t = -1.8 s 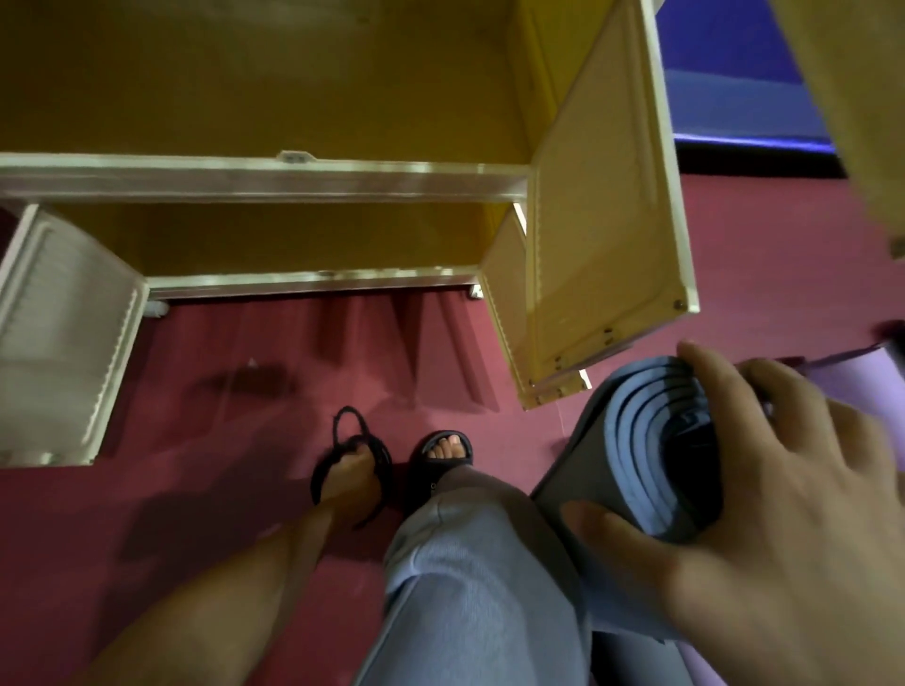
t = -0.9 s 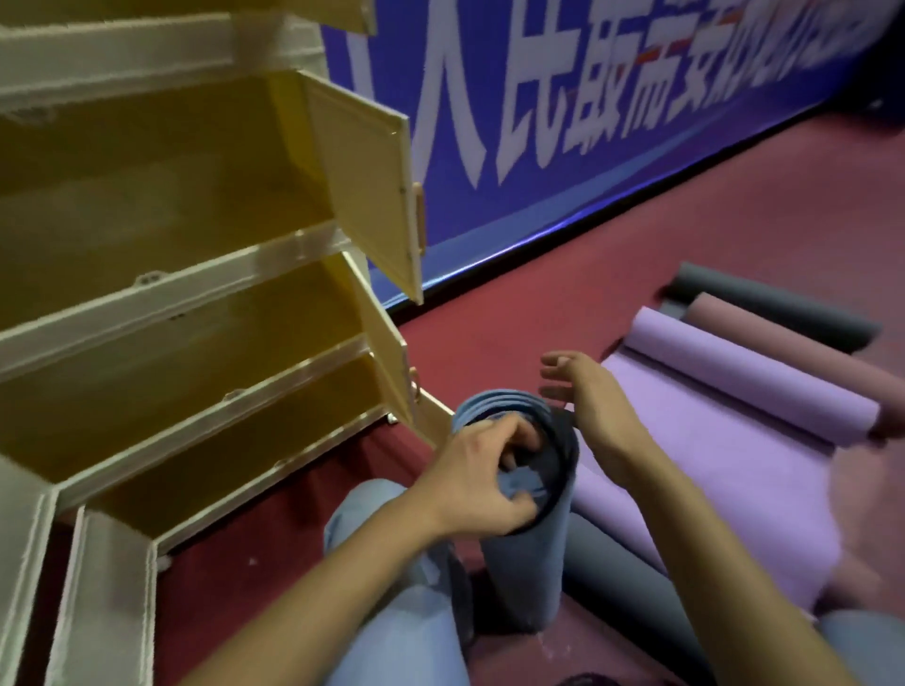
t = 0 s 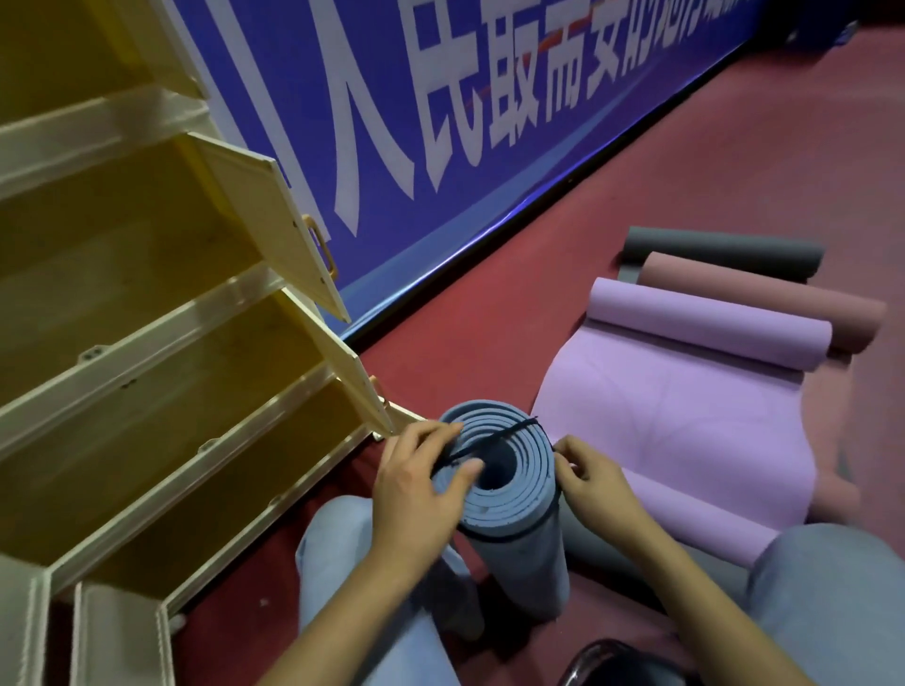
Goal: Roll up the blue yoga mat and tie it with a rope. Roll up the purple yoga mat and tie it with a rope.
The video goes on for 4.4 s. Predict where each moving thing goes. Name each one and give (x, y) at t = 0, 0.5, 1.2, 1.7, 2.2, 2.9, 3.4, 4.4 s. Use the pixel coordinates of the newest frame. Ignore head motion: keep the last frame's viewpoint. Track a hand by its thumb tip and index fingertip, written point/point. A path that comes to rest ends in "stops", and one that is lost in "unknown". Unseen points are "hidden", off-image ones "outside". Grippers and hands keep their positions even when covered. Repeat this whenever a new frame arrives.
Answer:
blue yoga mat: (509, 523) (526, 509) (526, 509) (526, 509) (566, 535) (493, 548) (418, 463) (240, 645)
black rope loop: (492, 438) (503, 555) (494, 431) (518, 514) (545, 607) (488, 519) (459, 451) (250, 645)
left hand: (477, 455)/(463, 432) (462, 468)/(465, 477) (455, 430)/(460, 433) unknown
right hand: (556, 456)/(559, 474) (582, 455)/(582, 478) (565, 430)/(575, 455) unknown

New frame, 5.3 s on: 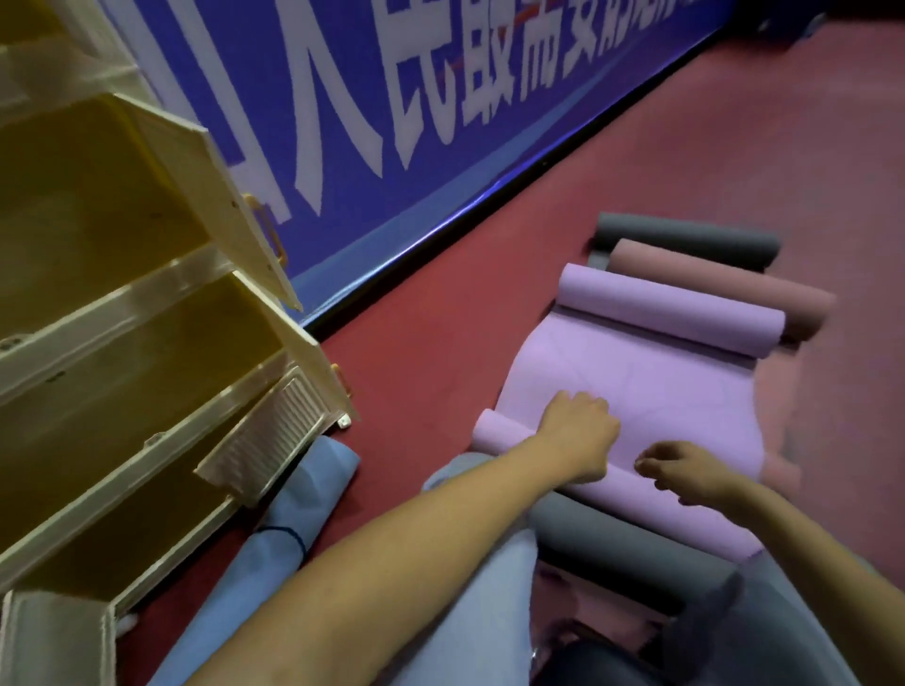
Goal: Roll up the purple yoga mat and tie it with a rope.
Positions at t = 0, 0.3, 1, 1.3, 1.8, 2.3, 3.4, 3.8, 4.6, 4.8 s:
purple yoga mat: (643, 389) (627, 397) (615, 399) (610, 415) (620, 394) (627, 389) (626, 484) (623, 476) (617, 484) (614, 484)
left hand: (587, 440)/(594, 428) (561, 476)/(564, 462) (578, 488)/(592, 448) (582, 503)/(589, 479) (648, 434)/(644, 436) (554, 431)/(552, 422) (524, 606)/(522, 574) (576, 530)/(526, 544) (542, 566)/(523, 561) (537, 554)/(539, 565)
right hand: (640, 468)/(642, 476) (708, 483)/(716, 490) (671, 466)/(677, 478) (670, 472)/(678, 487) (666, 463)/(671, 432) (719, 470)/(702, 459) outside outside outside outside

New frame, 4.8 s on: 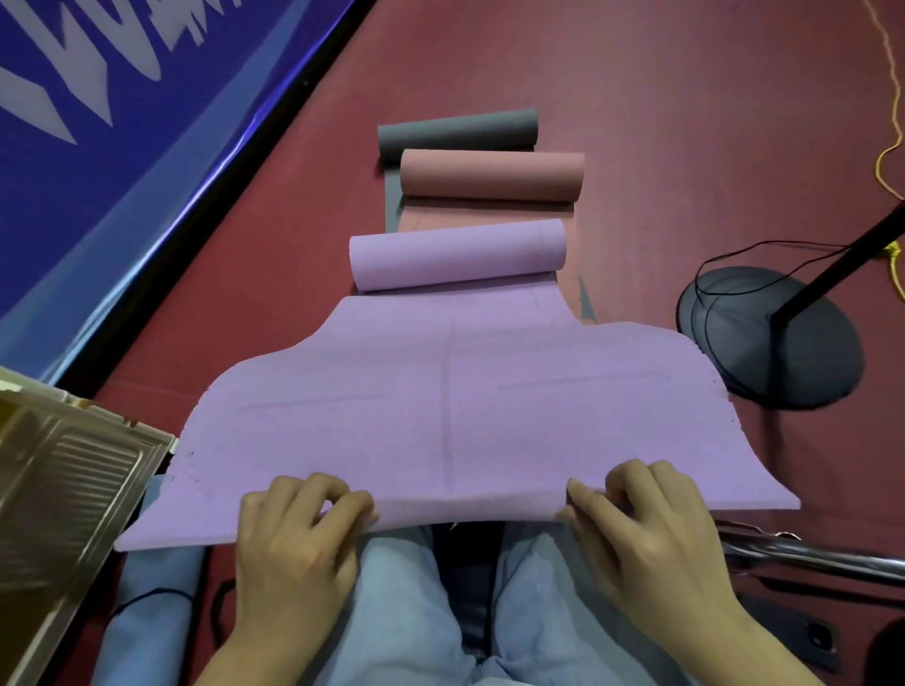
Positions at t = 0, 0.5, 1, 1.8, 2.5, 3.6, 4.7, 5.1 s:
purple yoga mat: (450, 389) (450, 388) (450, 382) (451, 380) (452, 377) (455, 395) (448, 375) (449, 367)
left hand: (353, 499)/(360, 506) (366, 514)/(348, 497) (359, 501)/(356, 501) (365, 490)/(355, 498) (391, 515)/(366, 482) (374, 492)/(372, 470) (368, 440)/(354, 434) (374, 389)/(362, 416)
right hand: (578, 497)/(584, 486) (608, 517)/(586, 488) (592, 485)/(573, 486) (582, 482)/(585, 490) (569, 498)/(585, 471) (593, 480)/(593, 478) (570, 426)/(574, 417) (563, 418)/(574, 409)

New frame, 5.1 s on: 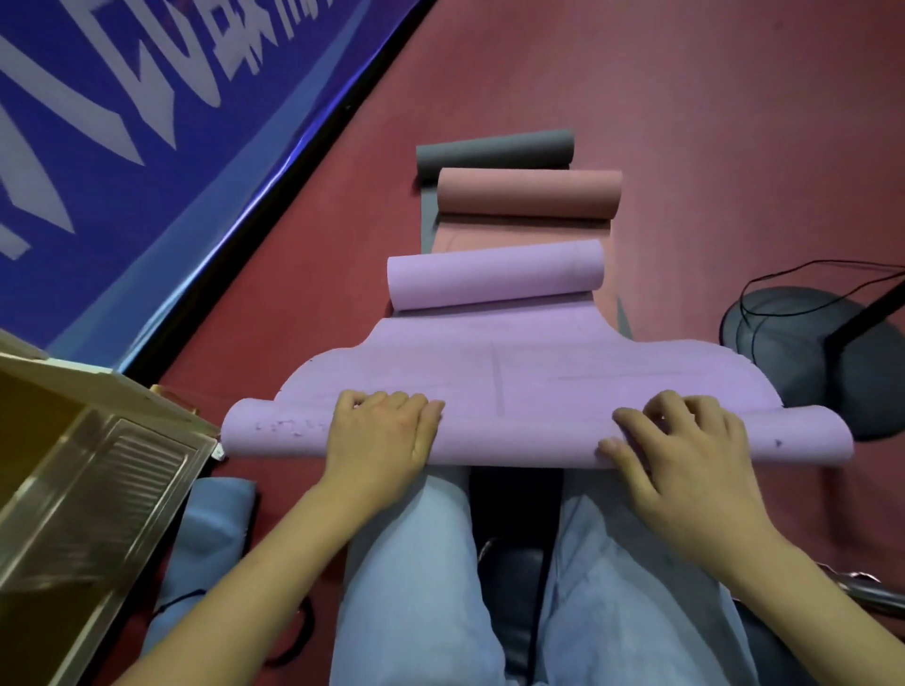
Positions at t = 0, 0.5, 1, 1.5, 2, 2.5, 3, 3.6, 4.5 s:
purple yoga mat: (499, 382) (504, 383) (511, 365) (508, 434) (512, 454) (511, 429) (513, 444) (509, 417) (511, 394)
left hand: (423, 402)/(410, 428) (438, 461)/(431, 416) (466, 456)/(435, 399) (434, 553)/(435, 513) (437, 578)/(446, 526) (465, 439)/(440, 417) (495, 482)/(443, 516) (473, 405)/(445, 435) (491, 393)/(450, 429)
right hand: (618, 438)/(628, 429) (616, 426)/(628, 433) (597, 464)/(614, 418) (651, 546)/(646, 499) (603, 517)/(637, 519) (588, 431)/(616, 437) (599, 465)/(630, 507) (584, 402)/(606, 429) (545, 465)/(577, 408)

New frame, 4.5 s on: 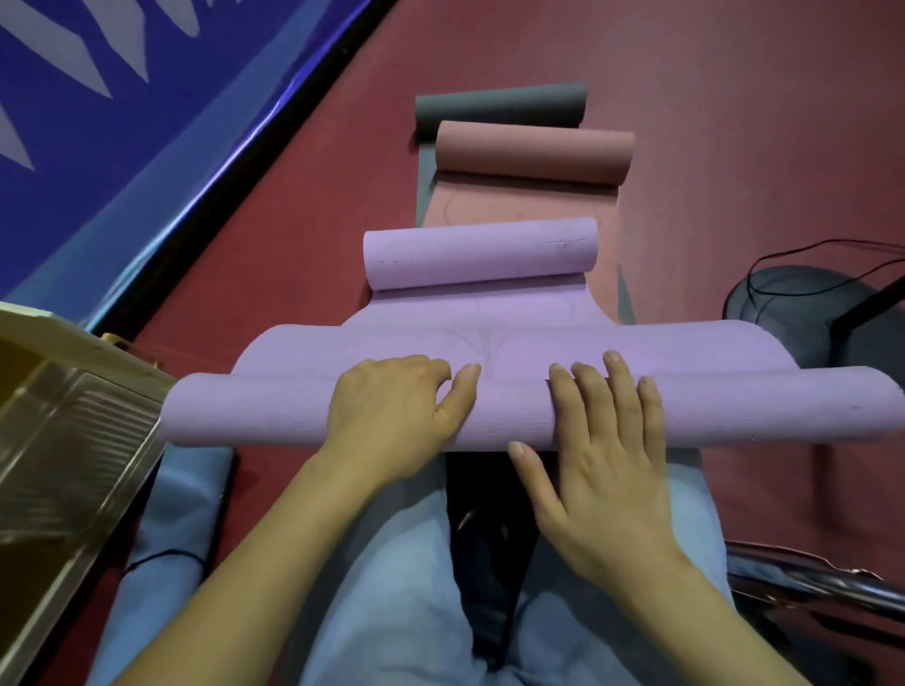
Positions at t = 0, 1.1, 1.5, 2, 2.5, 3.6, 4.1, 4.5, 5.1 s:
purple yoga mat: (492, 361) (494, 345) (500, 378) (500, 403) (494, 383) (494, 365) (491, 354) (491, 345) (494, 341)
left hand: (469, 359)/(422, 397) (419, 399)/(430, 366) (431, 429)/(442, 396) (425, 505)/(444, 441) (446, 487)/(450, 424) (460, 471)/(451, 369) (438, 409)/(443, 358) (448, 412)/(444, 357) (455, 413)/(448, 355)
right hand: (524, 441)/(566, 380) (569, 442)/(550, 368) (603, 471)/(574, 403) (582, 480)/(547, 425) (569, 461)/(555, 405) (567, 421)/(534, 365) (569, 442)/(541, 372) (562, 401)/(528, 346) (551, 391)/(527, 335)

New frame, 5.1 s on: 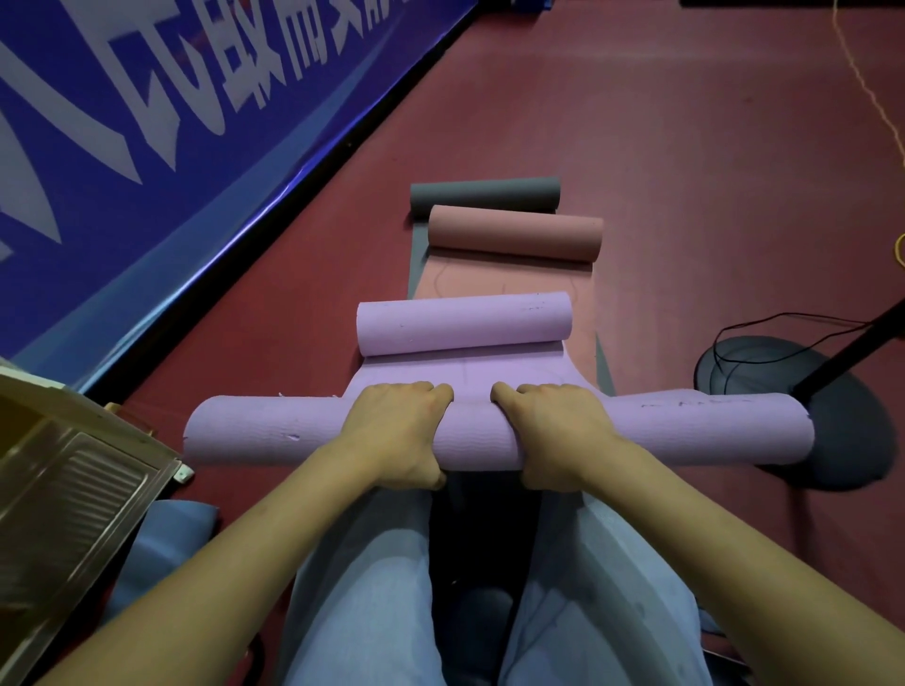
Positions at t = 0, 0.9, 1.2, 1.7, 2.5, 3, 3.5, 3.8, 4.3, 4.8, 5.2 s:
purple yoga mat: (475, 403) (487, 448) (486, 456) (478, 439) (464, 426) (467, 418) (468, 409) (467, 406) (472, 411) (489, 473) (490, 451)
left hand: (440, 469)/(435, 416) (461, 548)/(463, 465) (470, 557)/(454, 477) (474, 528)/(475, 433) (446, 530)/(426, 440) (449, 497)/(435, 421) (441, 489)/(431, 411) (425, 448)/(429, 404) (446, 469)/(433, 407) (452, 559)/(439, 492) (462, 540)/(470, 447)
right hand: (526, 449)/(504, 397) (563, 550)/(517, 476) (542, 540)/(523, 468) (547, 514)/(504, 440) (528, 484)/(493, 421) (543, 488)/(503, 415) (526, 468)/(498, 402) (525, 472)/(503, 406) (518, 451)/(506, 401) (556, 567)/(528, 483) (546, 538)/(509, 465)

